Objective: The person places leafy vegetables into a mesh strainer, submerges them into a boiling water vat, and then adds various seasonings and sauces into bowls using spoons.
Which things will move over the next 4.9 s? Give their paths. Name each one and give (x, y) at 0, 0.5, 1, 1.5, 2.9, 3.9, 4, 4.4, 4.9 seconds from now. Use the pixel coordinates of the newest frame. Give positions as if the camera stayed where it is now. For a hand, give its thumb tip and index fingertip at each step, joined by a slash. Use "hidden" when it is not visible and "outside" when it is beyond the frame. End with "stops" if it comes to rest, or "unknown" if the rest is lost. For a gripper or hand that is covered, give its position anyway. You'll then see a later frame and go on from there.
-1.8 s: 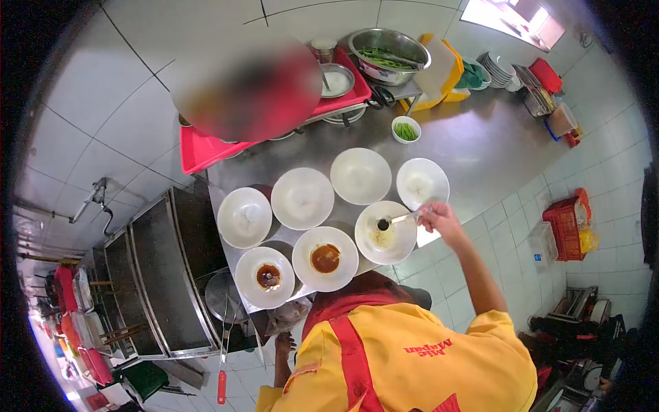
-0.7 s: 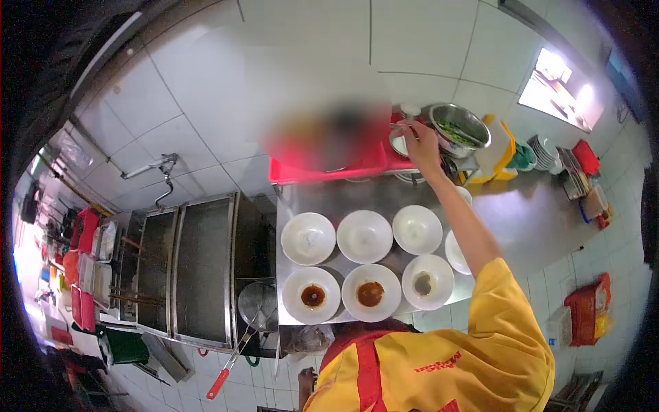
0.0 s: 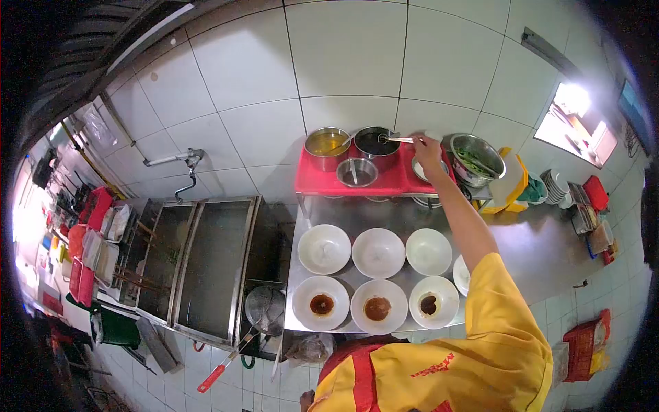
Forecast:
small metal sauce ladle: (395, 139) (398, 136) (409, 216) (390, 301) (385, 297) (346, 249) (369, 199) (386, 141) (380, 141)
right hand: (414, 140)/(414, 140) (419, 137)/(415, 137) (431, 211)/(423, 212) (416, 297)/(411, 297) (410, 296)/(404, 294) (376, 249)/(369, 248) (401, 206)/(393, 206) (402, 144)/(401, 140) (406, 142)/(398, 144)

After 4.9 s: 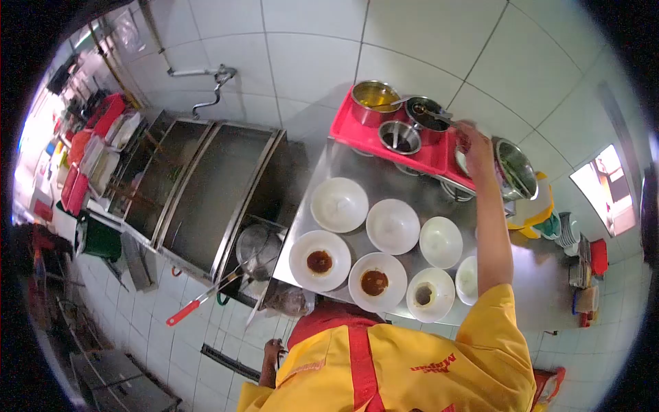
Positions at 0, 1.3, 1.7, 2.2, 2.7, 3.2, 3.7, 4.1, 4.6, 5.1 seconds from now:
small metal sauce ladle: (437, 115) (369, 269) (392, 278) (403, 251) (442, 124) (442, 117) stops
left hand: (279, 338)/(280, 340) (277, 336)/(278, 340) (276, 329)/(278, 334) (275, 323)/(277, 326) (272, 312)/(273, 316) (274, 301)/(275, 305) (272, 315)/(273, 318) (275, 335)/(278, 337) (283, 344)/(284, 347) (282, 341)/(282, 341)
right hand: (466, 127)/(457, 126) (400, 272)/(392, 271) (417, 290)/(411, 284) (441, 256)/(430, 254) (458, 138)/(454, 132) (466, 136)/(460, 134) (484, 161)/(486, 160) (477, 158)/(483, 157) (468, 150)/(473, 146) (484, 155)/(490, 156)

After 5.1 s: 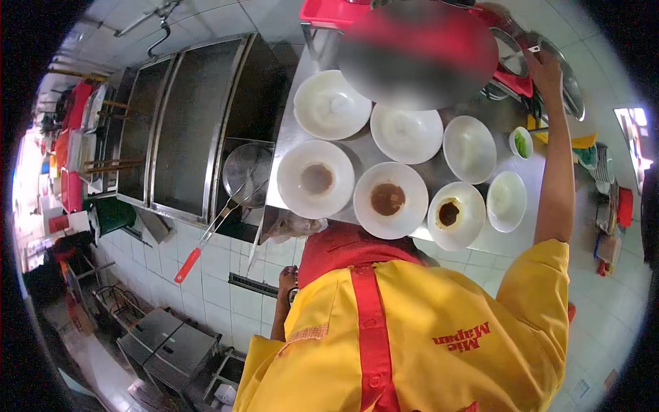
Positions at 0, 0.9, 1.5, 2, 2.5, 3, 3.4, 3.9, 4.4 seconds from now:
metal seasoning spoon: (521, 53) (522, 61) (532, 81) (441, 174) (531, 57) (523, 55) (439, 79) (391, 117) (518, 55)
right hand: (525, 48)/(532, 52) (538, 66)/(535, 70) (530, 92)/(524, 97) (454, 176)/(454, 176) (543, 60)/(547, 65) (542, 63)/(536, 67) (472, 82)/(465, 84) (408, 120)/(412, 117) (529, 57)/(532, 64)

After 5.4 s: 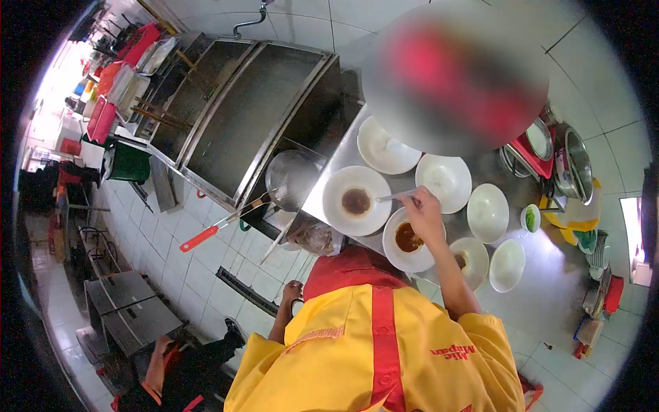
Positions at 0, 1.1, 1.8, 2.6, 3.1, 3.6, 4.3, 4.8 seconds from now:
metal seasoning spoon: (395, 196) (386, 211) (546, 146) (541, 152) stops
short metal sauce spoon: (465, 84) (465, 84) (465, 84) (477, 84) (485, 84) (366, 207) (495, 98) hidden
left hand: (301, 283)/(302, 284) (299, 278)/(300, 279) (302, 272)/(304, 274) (301, 276)/(303, 277) (299, 273)/(301, 273) (301, 280)/(301, 279) (312, 248)/(313, 249) (408, 283)/(405, 284)
right hand: (405, 196)/(405, 197) (399, 227)/(399, 220) (554, 152)/(551, 160) (473, 74)/(478, 77) (502, 85)/(500, 87) (384, 207)/(383, 203) (489, 137)/(502, 132) (519, 345)/(521, 343)

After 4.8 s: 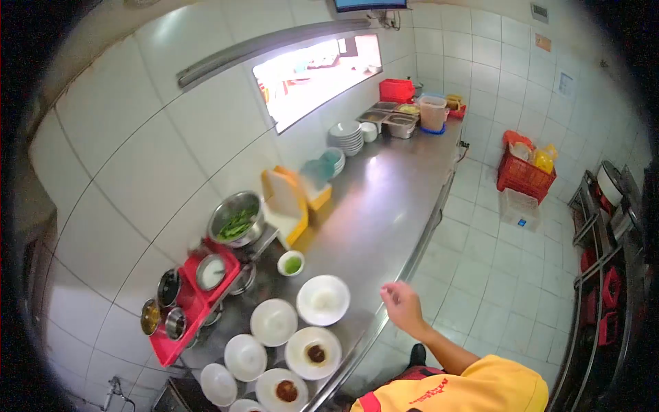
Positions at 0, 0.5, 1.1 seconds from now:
left hand: (339, 388)/(347, 386) (433, 260)/(452, 264) (335, 154)/(326, 153)
right hand: (382, 294)/(384, 288) (452, 271)/(449, 252) (470, 208)/(470, 206)

